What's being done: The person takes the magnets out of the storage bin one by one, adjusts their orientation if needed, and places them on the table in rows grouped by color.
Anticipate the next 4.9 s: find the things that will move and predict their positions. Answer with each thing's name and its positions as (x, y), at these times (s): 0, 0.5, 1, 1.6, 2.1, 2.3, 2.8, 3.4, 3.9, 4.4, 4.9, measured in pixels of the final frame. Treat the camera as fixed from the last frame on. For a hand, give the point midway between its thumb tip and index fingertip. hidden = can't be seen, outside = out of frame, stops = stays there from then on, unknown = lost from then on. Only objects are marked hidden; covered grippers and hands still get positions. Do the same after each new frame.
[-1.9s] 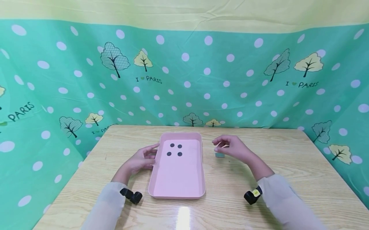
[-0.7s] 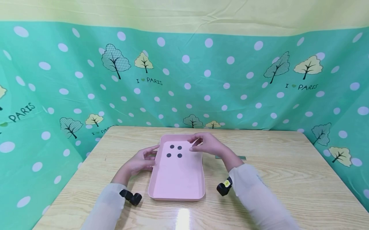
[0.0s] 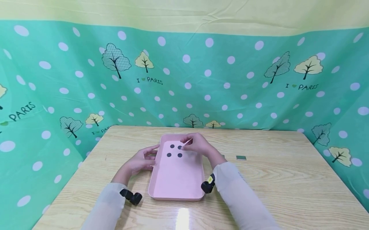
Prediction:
round dark magnet: (180, 155) (180, 155) (180, 155) (180, 156) (178, 151) (177, 148) (180, 149) (181, 154) (189, 154) (200, 158) (207, 164)
right hand: (179, 146) (177, 151) (178, 156) (177, 158) (176, 153) (176, 151) (178, 151) (180, 156) (188, 157) (199, 161) (206, 167)

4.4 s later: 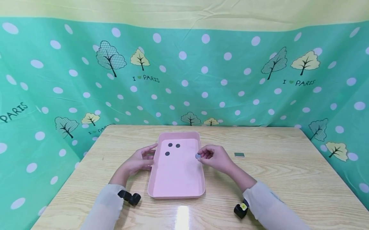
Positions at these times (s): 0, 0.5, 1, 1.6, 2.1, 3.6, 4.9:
round dark magnet: (198, 156) (206, 162) (211, 166) (211, 167) (210, 168) (210, 168) hidden
right hand: (197, 159) (204, 165) (210, 168) (210, 170) (210, 164) (187, 149) (164, 148)

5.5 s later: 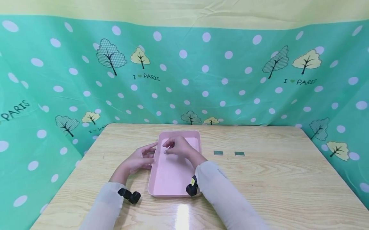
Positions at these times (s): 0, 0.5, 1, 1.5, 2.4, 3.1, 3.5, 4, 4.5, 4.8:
round dark magnet: (167, 152) (167, 152) (167, 153) (167, 154) (168, 151) (174, 150) (178, 152) (183, 155) (188, 157) (191, 158)
right hand: (162, 151) (164, 155) (164, 155) (164, 156) (166, 153) (172, 152) (176, 154) (181, 158) (186, 159) (189, 160)

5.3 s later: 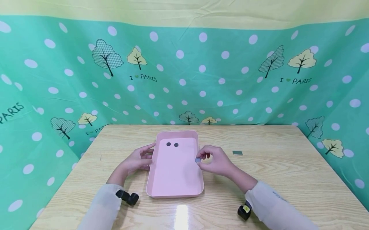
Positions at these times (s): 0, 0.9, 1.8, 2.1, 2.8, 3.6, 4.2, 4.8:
round dark magnet: (198, 160) (217, 163) (222, 168) stops
right hand: (196, 163) (215, 164) (221, 170) (222, 169) (221, 163) (208, 156) (194, 151) (182, 145)

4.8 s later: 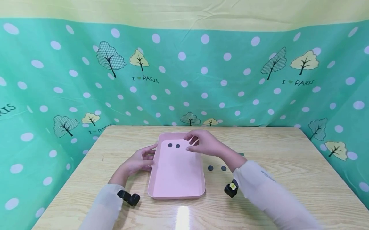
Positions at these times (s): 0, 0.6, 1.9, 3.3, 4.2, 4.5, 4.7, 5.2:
right hand: (183, 145) (175, 140) (174, 142) (175, 150) (173, 145) (175, 146) (177, 147) (181, 150)

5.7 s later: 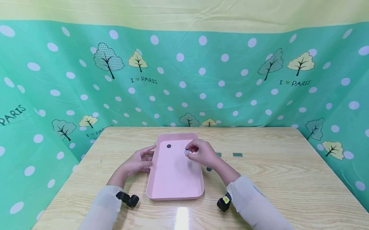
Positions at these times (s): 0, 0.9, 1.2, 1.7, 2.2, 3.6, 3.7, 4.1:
round dark magnet: (187, 151) (195, 155) (200, 155) (208, 155) (215, 157) (237, 163) (238, 164) (237, 166)
right hand: (184, 153) (192, 156) (197, 157) (205, 157) (213, 159) (236, 166) stops

